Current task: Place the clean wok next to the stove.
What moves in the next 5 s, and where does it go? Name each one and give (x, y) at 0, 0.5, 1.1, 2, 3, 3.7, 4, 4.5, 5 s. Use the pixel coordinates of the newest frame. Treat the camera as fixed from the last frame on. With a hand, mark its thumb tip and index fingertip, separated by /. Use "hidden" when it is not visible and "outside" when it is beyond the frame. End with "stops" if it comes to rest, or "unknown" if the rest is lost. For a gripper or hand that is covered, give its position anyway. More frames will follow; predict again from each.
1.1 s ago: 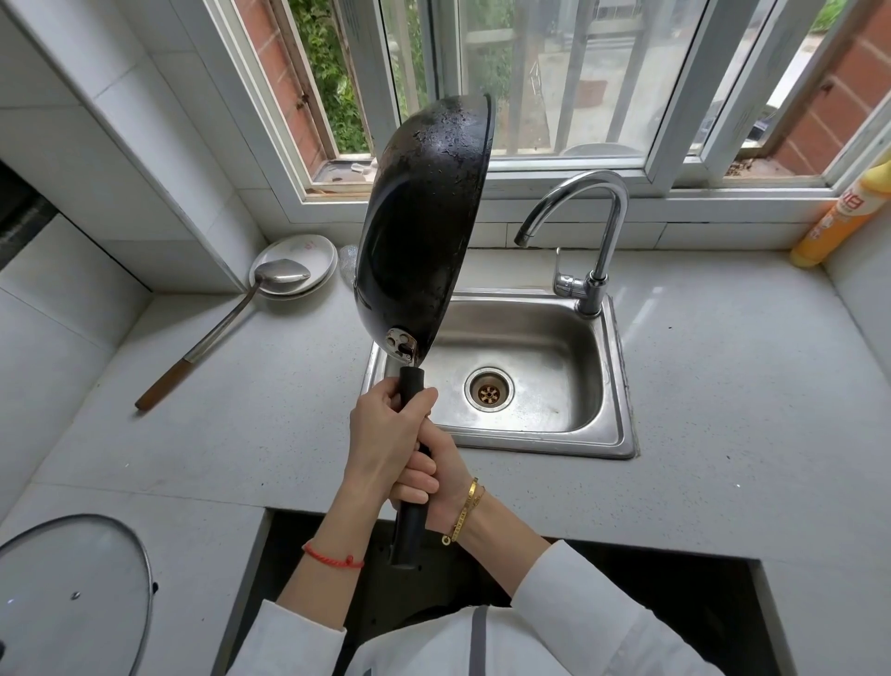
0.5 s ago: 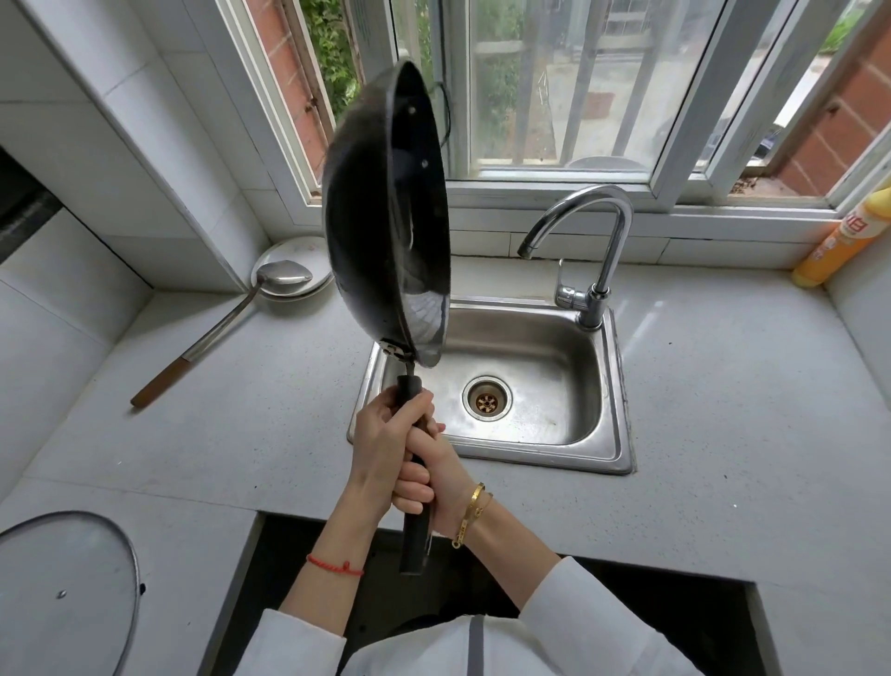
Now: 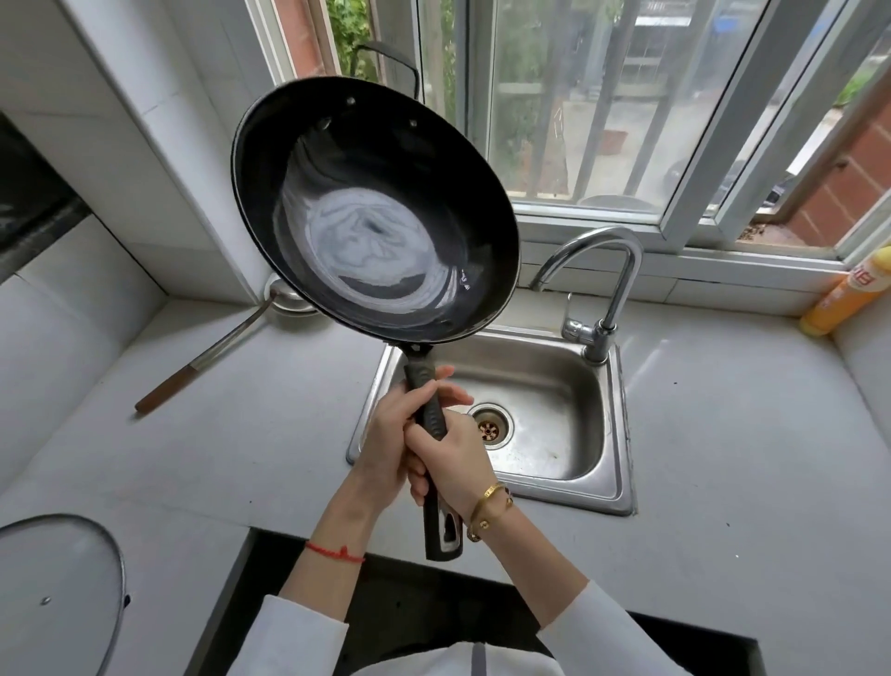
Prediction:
black wok with long handle: (379, 217) (452, 159) (676, 171) outside hidden hidden hidden hidden hidden
left hand: (433, 381)/(457, 376) (499, 344)/(526, 338) (635, 407)/(676, 412) outside unknown
right hand: (410, 436)/(413, 458) (471, 394)/(475, 416) (575, 427)/(568, 447) outside unknown

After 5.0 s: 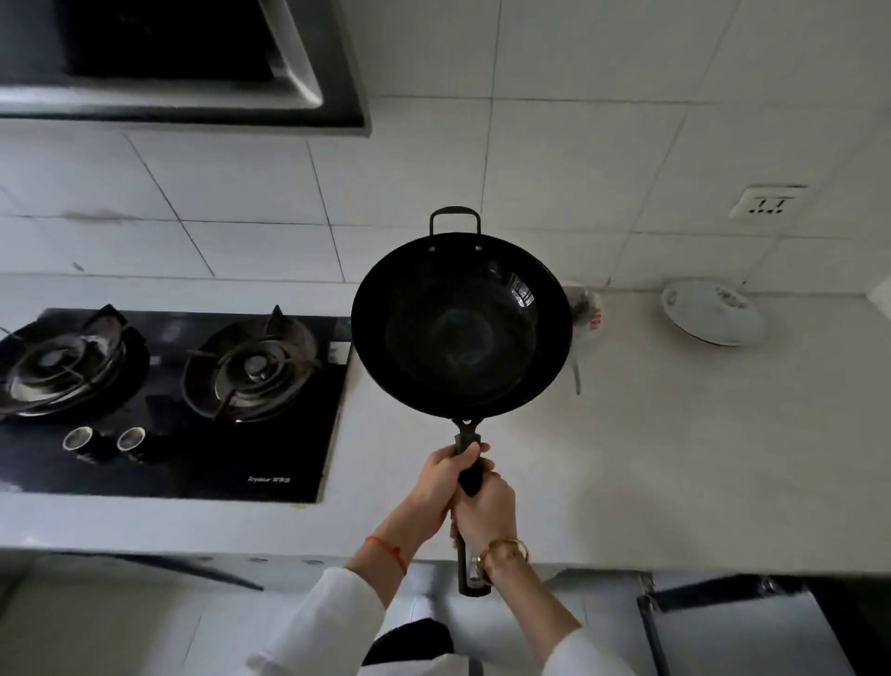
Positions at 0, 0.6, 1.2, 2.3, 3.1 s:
black wok with long handle: (462, 329) (424, 326) stops
left hand: (476, 448)/(490, 453) (432, 425)/(442, 431) (430, 426)/(438, 432) (412, 442)/(417, 433) (415, 443)/(420, 430)
right hand: (456, 478)/(451, 489) (416, 452)/(410, 456) (411, 451)/(406, 455) (411, 456)/(412, 464) (415, 455)/(421, 466)

